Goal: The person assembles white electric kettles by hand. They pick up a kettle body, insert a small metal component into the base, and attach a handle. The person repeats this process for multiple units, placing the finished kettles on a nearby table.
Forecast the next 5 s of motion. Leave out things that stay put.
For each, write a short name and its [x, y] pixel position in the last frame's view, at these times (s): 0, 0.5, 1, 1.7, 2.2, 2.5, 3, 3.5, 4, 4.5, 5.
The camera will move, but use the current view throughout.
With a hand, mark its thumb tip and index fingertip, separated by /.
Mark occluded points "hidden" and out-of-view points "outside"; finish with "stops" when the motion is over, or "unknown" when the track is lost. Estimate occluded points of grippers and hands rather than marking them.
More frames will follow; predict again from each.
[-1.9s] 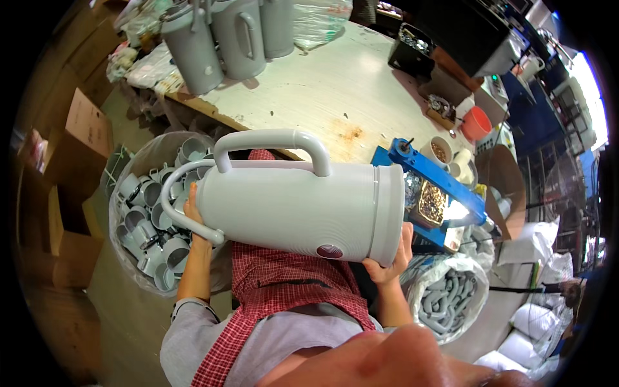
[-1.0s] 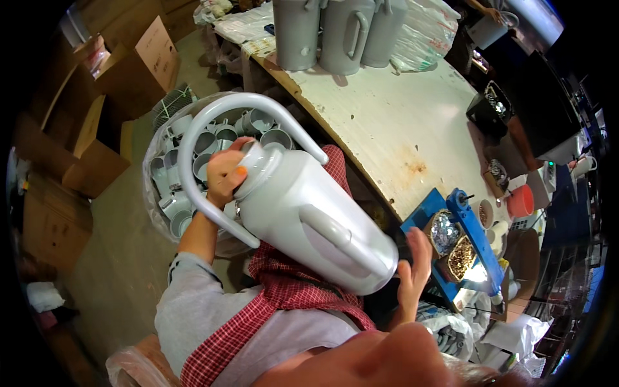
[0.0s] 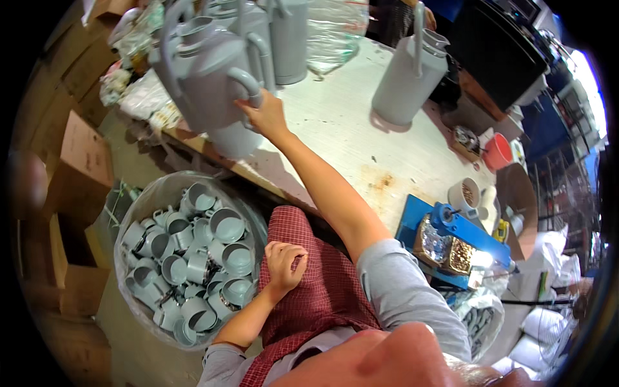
grey plastic kettle: [408, 82] [404, 92] [356, 301] [364, 293] [343, 292] [339, 289] [330, 287] [328, 289] [297, 287] [309, 261] [331, 216]
small brass rivet: hidden hidden hidden hidden hidden [467, 260] [454, 207] [460, 209] stops
small silver washer: hidden hidden hidden hidden hidden hidden hidden hidden [426, 235] [464, 206] hidden
left hand: [306, 256]/[305, 254] [303, 254]/[303, 252] [291, 207]/[331, 201] [333, 245]/[337, 195] [306, 247]/[310, 222] [291, 245]/[296, 222] [273, 251]/[280, 224] [272, 252]/[272, 217] [226, 234]/[223, 251] [210, 232]/[235, 225] [220, 199]/[240, 191]
right hand: [237, 105]/[247, 97] [402, 54]/[410, 52] [370, 224]/[372, 200] [457, 244]/[459, 241] [462, 250]/[465, 244] [465, 261]/[465, 256] [451, 206]/[453, 202] [455, 210]/[461, 197] [431, 243]/[428, 235] [467, 212]/[470, 207] [454, 239]/[464, 222]

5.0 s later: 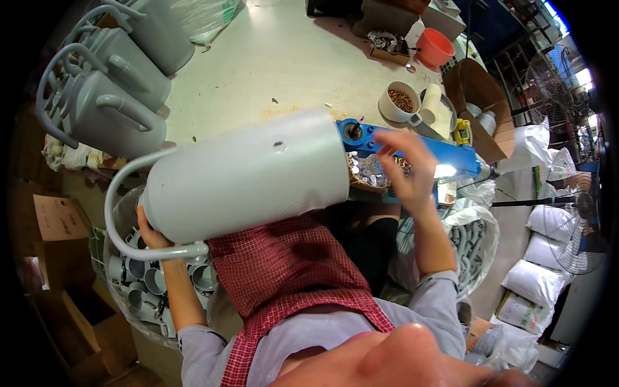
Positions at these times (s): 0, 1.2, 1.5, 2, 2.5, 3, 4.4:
grey plastic kettle: [250, 176] [389, 148] [362, 139] [360, 138] [388, 141] [362, 138] [369, 133]
grey curved side handle: hidden hidden hidden [489, 238] [464, 152] [385, 114] [373, 94]
left hand: [139, 207]/[153, 192] [294, 131]/[301, 152] [252, 129]/[263, 122] [254, 128]/[264, 119] [316, 151]/[310, 135] [334, 158]/[323, 130] [297, 117]/[312, 126]
right hand: [375, 162]/[379, 137] [458, 188]/[462, 176] [450, 204]/[458, 195] [484, 242]/[494, 239] [466, 168]/[477, 134] [392, 125]/[382, 96] [370, 110]/[382, 83]

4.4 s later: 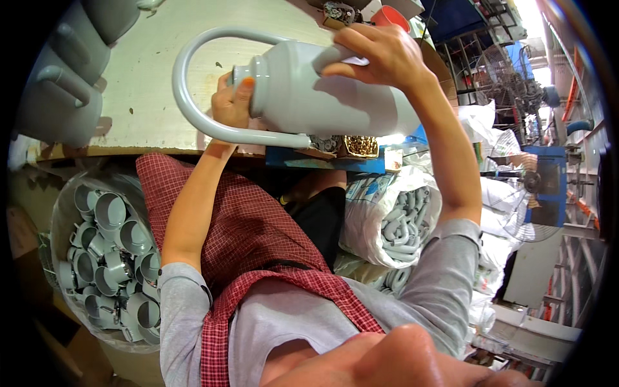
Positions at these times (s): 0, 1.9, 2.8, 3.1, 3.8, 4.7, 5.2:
grey plastic kettle: [324, 95] [197, 144] [189, 151] [204, 146] [259, 110] [248, 113] [235, 123]
grey curved side handle: [334, 56] [121, 82] [117, 96] [141, 83] [244, 51] [252, 44] [244, 53]
small silver washer: hidden hidden [333, 134] [328, 78] hidden hidden hidden
left hand: [247, 78]/[259, 89] [90, 220]/[101, 195] [89, 228]/[102, 203] [91, 215]/[107, 193] [118, 138]/[145, 132] [117, 128]/[143, 135] [109, 136]/[123, 131]
right hand: [328, 71]/[344, 46] [324, 97]/[324, 86] [337, 135]/[336, 130] [339, 85]/[339, 78] [355, 127]/[359, 122] [324, 65]/[318, 37] [313, 83]/[312, 54]

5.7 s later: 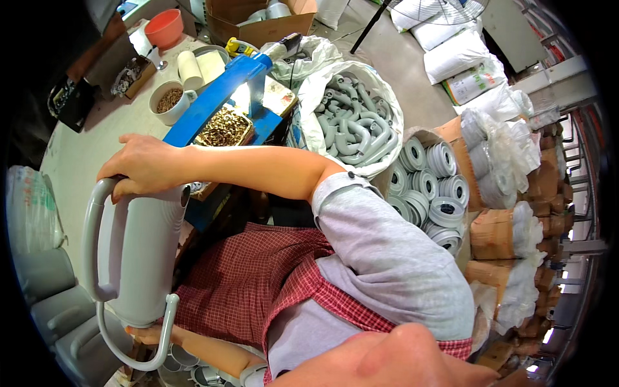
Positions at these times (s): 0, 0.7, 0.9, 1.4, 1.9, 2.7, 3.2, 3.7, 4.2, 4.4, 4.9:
grey plastic kettle: [145, 252] [131, 290] [143, 299] [225, 257] [220, 295] [212, 338] [209, 350] [202, 336] [233, 361] outside [71, 251]
grey curved side handle: [92, 237] [81, 309] [95, 327] [157, 260] [154, 282] [216, 338] [178, 344] [154, 361] [265, 369] [220, 370] [79, 247]
round grey base cap: hidden [422, 182] [422, 182] [271, 174] [262, 200] [220, 190] [192, 228] [196, 239] [238, 246] [265, 316] [125, 269]
left hand: [128, 317]/[132, 305] [140, 316]/[141, 301] [149, 321]/[148, 304] [180, 338]/[179, 316] [187, 355]/[189, 337] outside outside outside outside outside [187, 317]/[182, 318]
right hand: [120, 205]/[107, 189] [415, 180]/[428, 174] [415, 183]/[426, 176] [311, 211]/[293, 161] [308, 259]/[274, 214] [229, 220]/[221, 219] [199, 275]/[196, 260] [168, 271]/[130, 255] [198, 268]/[201, 263] [209, 344]/[208, 334] [85, 240]/[93, 234]

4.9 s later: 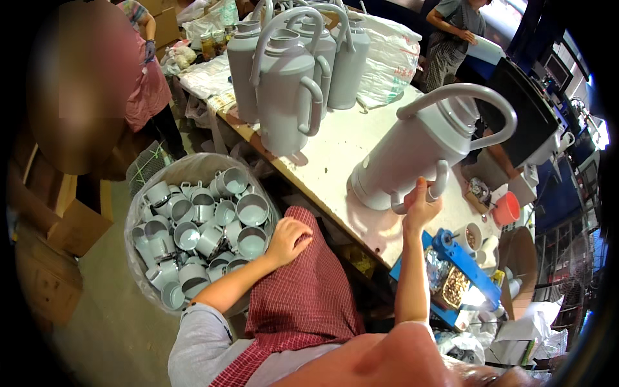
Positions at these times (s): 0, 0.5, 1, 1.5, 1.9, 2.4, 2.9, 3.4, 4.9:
grey plastic kettle: [411, 153] [366, 87] [360, 82] stops
grey curved side handle: [437, 184] [380, 88] [359, 91] stops
round grey base cap: [366, 192] [350, 127] [353, 121] stops
left hand: [309, 239]/[309, 233] [310, 242]/[311, 239] [314, 239]/[316, 237] [314, 233]/[315, 232] [315, 228]/[316, 225] [314, 226]/[315, 225] [333, 239]/[332, 238] [414, 302]/[419, 308] [420, 302]/[429, 305]
right hand: [421, 177]/[421, 184] [368, 90]/[371, 99] [339, 126]/[355, 116] [348, 311]/[351, 303] [424, 323]/[437, 316] [429, 273]/[454, 273] [445, 311]/[456, 308] [450, 302]/[453, 297] [442, 301]/[445, 298]

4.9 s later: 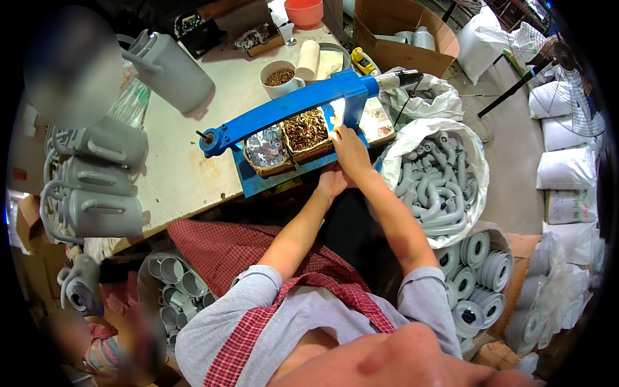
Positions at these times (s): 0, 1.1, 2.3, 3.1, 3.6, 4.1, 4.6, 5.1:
handful of brass rivets: hidden [336, 175] [332, 177] hidden hidden [332, 178] [325, 187] [314, 126]
right hand: [335, 141]/[335, 135] [342, 141]/[346, 132] [332, 143]/[329, 130] [330, 146]/[328, 138] [327, 155]/[334, 146] [336, 147]/[339, 138] [332, 176]/[332, 174] [330, 146]/[331, 138]

